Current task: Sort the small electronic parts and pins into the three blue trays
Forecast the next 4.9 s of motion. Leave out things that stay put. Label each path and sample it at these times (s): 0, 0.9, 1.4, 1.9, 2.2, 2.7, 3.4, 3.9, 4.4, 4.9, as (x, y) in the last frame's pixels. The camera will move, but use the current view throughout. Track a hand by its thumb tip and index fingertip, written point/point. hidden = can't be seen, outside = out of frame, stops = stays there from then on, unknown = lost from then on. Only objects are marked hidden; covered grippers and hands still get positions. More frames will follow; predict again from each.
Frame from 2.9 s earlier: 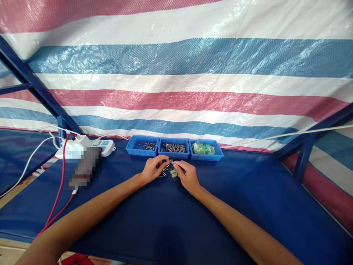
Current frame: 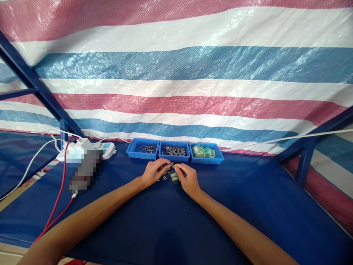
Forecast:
right hand: (177, 168)/(172, 167) (177, 167)/(173, 168) (176, 168)/(173, 166) (176, 167)/(173, 167) (175, 168)/(172, 169) (180, 165)/(179, 175) (180, 165)/(180, 175) (174, 169)/(172, 171) stops

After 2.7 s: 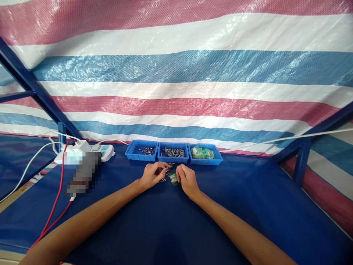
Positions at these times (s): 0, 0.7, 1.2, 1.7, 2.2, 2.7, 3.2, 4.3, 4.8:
left hand: (166, 170)/(164, 170) (166, 168)/(170, 166) (168, 170)/(168, 167) (169, 170)/(169, 169) (168, 169)/(171, 166) (167, 168)/(171, 165) (166, 167)/(170, 165) (149, 144)/(152, 143) (164, 163)/(169, 162)
right hand: (179, 166)/(178, 177) (179, 166)/(179, 177) (173, 171)/(171, 173) (176, 169)/(174, 172) (175, 169)/(173, 171) (173, 171)/(171, 174) (174, 172)/(172, 176) (173, 171)/(171, 176) (173, 176)/(173, 174)

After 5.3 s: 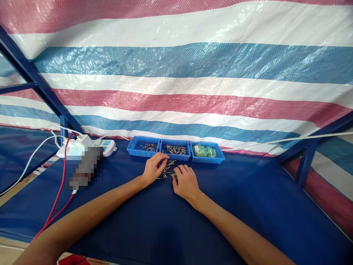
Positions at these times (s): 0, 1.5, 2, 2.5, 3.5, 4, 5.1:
small green plastic packet of parts: (174, 174) (172, 162) (174, 163) (173, 165) (173, 168) (174, 169) (174, 166)
left hand: (166, 160)/(170, 158) (167, 162)/(168, 162) (170, 165)/(168, 167) (171, 167)/(171, 167) (172, 171)/(172, 170) stops
right hand: (174, 176)/(174, 173) (179, 168)/(176, 163) (180, 165)/(178, 169) (178, 167)/(175, 170) (177, 168)/(175, 168) (178, 170)/(176, 169) (177, 167)/(175, 166)

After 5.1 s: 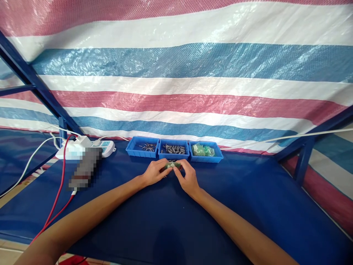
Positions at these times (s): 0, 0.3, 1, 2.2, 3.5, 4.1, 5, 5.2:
right hand: (176, 167)/(174, 166) (176, 168)/(174, 165) (178, 166)/(177, 169) (176, 168)/(176, 172) (176, 167)/(177, 172) (175, 168)/(177, 173) (175, 168)/(175, 173) (175, 167)/(174, 168)

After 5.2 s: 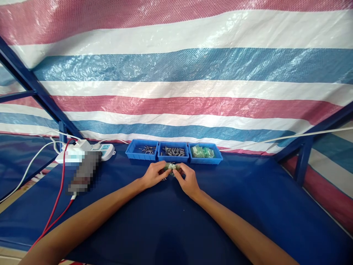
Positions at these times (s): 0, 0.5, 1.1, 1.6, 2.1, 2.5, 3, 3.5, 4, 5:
left hand: (170, 170)/(167, 173) (170, 170)/(167, 174) (170, 170)/(167, 175) (169, 168)/(167, 171) (168, 168)/(163, 174) (169, 169)/(164, 175) (170, 170)/(164, 174) (170, 171)/(166, 174) (170, 170)/(168, 172) (168, 169)/(170, 167)
right hand: (175, 170)/(174, 170) (175, 169)/(175, 173) (175, 169)/(175, 173) (175, 170)/(175, 174) (175, 169)/(175, 174) (175, 169)/(175, 174) (176, 169)/(177, 177) (176, 169)/(177, 177) (175, 170)/(173, 172) (176, 168)/(174, 169)

